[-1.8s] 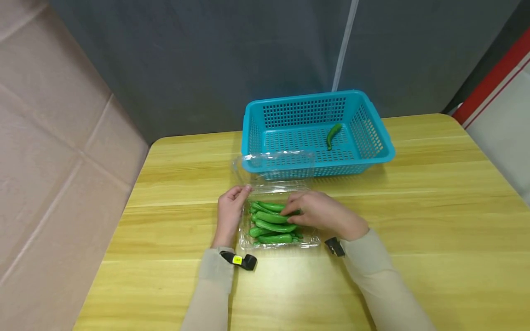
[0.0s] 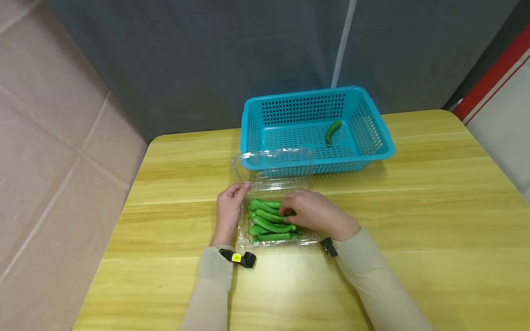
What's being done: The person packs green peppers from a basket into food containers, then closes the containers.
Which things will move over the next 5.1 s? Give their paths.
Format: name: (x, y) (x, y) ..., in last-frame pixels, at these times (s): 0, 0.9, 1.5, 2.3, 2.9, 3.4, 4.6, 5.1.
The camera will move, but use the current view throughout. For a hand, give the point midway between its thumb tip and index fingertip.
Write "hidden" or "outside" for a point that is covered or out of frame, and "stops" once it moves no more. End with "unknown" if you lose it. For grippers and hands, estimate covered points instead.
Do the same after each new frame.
right hand: (282, 222) (284, 210) (295, 199) (320, 179) (332, 162) (331, 157) (332, 143) (328, 143)

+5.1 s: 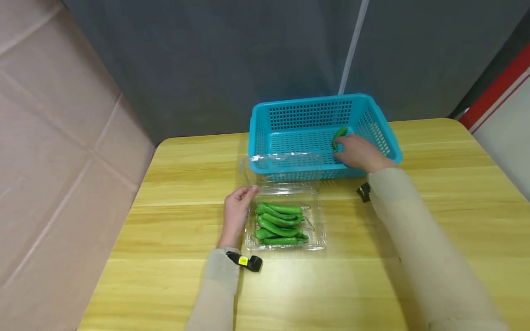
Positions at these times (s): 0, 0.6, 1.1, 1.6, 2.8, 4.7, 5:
right hand: (336, 148) (330, 149) (331, 150) (331, 154) (343, 160) (350, 154) (351, 153)

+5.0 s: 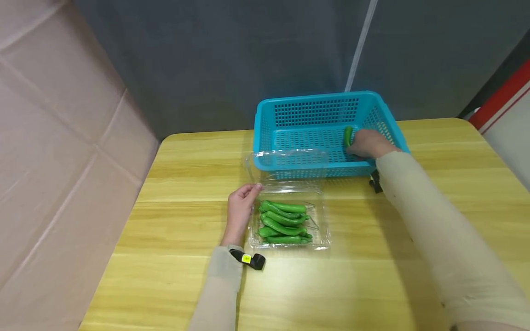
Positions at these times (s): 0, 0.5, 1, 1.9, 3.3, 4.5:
curved green pepper: (348, 138) (342, 132) (337, 133) (343, 141) (352, 146) (348, 163)
right hand: (357, 152) (352, 143) (350, 141) (360, 138) (375, 145) (365, 150)

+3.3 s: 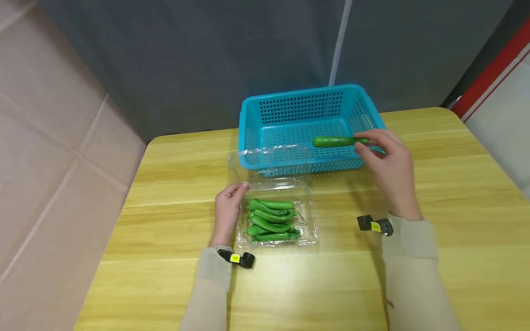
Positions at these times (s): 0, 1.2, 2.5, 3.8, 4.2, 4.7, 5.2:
curved green pepper: (336, 142) (330, 159) (278, 194) (274, 203) (276, 202) stops
right hand: (358, 139) (348, 145) (274, 195) (272, 206) (275, 206) (281, 197) (306, 181)

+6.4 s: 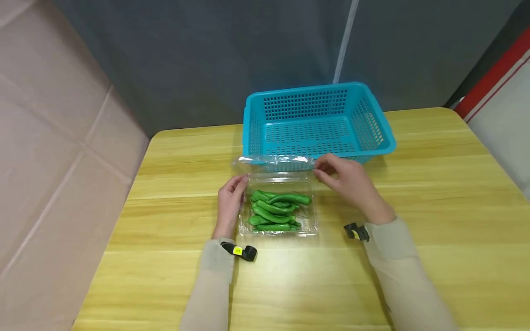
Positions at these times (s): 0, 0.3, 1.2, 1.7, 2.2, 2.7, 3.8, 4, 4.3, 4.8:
left hand: (247, 178) (242, 180) (242, 181) (240, 180) (239, 180) (239, 179) (241, 203) stops
right hand: (316, 173) (319, 184) (313, 201) (314, 196) (311, 214) stops

